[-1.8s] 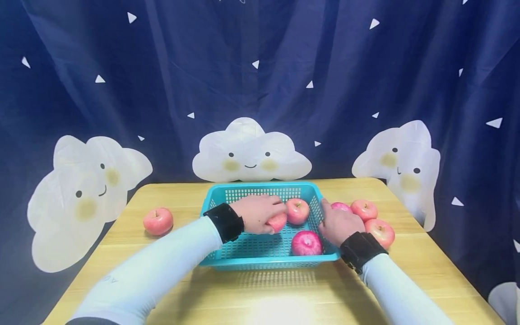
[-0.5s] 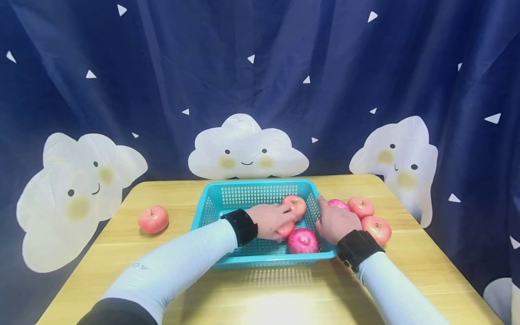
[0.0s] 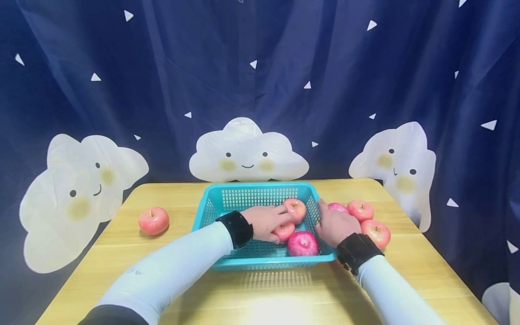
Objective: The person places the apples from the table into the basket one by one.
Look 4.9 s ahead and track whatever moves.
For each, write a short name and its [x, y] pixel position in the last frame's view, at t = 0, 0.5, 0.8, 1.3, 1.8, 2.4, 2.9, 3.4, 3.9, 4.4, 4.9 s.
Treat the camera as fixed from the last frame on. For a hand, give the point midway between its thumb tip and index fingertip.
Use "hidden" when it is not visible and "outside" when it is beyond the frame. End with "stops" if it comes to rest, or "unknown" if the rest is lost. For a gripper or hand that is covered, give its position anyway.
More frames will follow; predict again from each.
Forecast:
light red apple: [154, 221] [154, 221] [154, 221] [154, 221] [154, 221] [154, 221] [156, 221] [158, 221] [158, 222] [160, 223] [170, 213]
left hand: [287, 231] [266, 218] [248, 211] [223, 205] [190, 205] [165, 212] [163, 219] [164, 221] [164, 221] [166, 222] [177, 211]

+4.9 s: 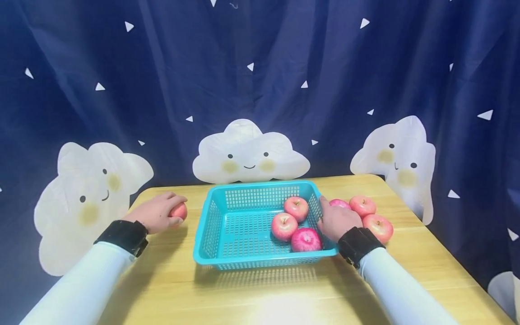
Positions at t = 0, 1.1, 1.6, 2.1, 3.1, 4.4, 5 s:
light red apple: [175, 212] [230, 194] [254, 201] [266, 208] stops
left hand: [182, 212] [235, 196] [259, 205] [270, 212] [274, 214] [213, 217] [221, 234]

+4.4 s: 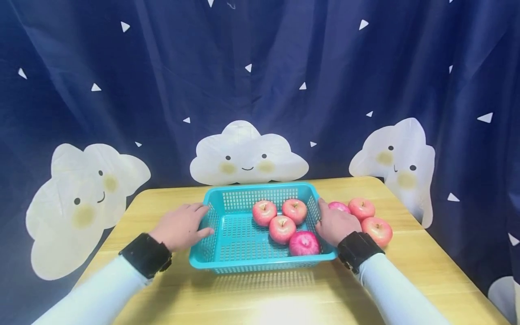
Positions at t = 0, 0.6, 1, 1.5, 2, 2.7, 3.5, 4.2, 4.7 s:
dark pink apple: hidden hidden hidden hidden [344, 239] [344, 239] [344, 237] [352, 220] [336, 212]
left hand: [210, 220] [218, 237] stops
right hand: [319, 210] [319, 211] [319, 211] [318, 207] [332, 208] [330, 232] [333, 238] [344, 218] [328, 212]

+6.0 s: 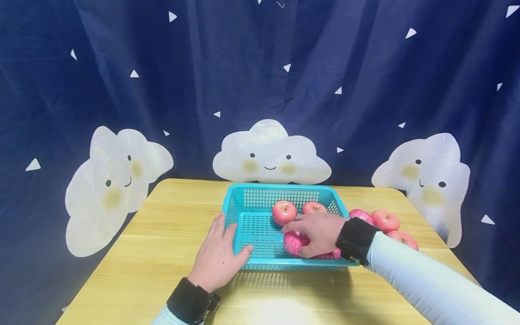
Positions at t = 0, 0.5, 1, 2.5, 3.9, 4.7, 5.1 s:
dark pink apple: [298, 242] [296, 245] [291, 247] stops
right hand: [291, 244] [292, 245] [287, 249] [307, 224] [354, 210] [352, 223] [352, 221]

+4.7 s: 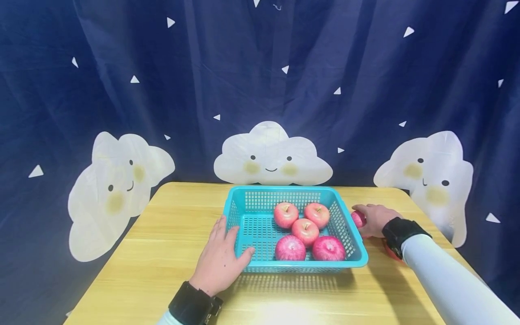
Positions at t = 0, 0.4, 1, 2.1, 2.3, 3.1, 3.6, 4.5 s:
dark pink apple: [361, 221] [361, 219] [364, 209] [317, 202] [302, 207] [275, 223] [270, 228] [267, 233]
right hand: [354, 224] [355, 222] [358, 208] [312, 202] [297, 206] [267, 223] [261, 228] [260, 233]

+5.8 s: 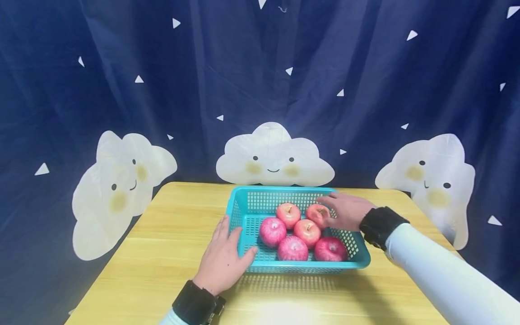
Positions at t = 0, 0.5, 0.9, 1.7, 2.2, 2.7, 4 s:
right hand: [318, 212] [349, 216] [364, 222] [379, 234] [385, 236] [390, 239] [390, 243]

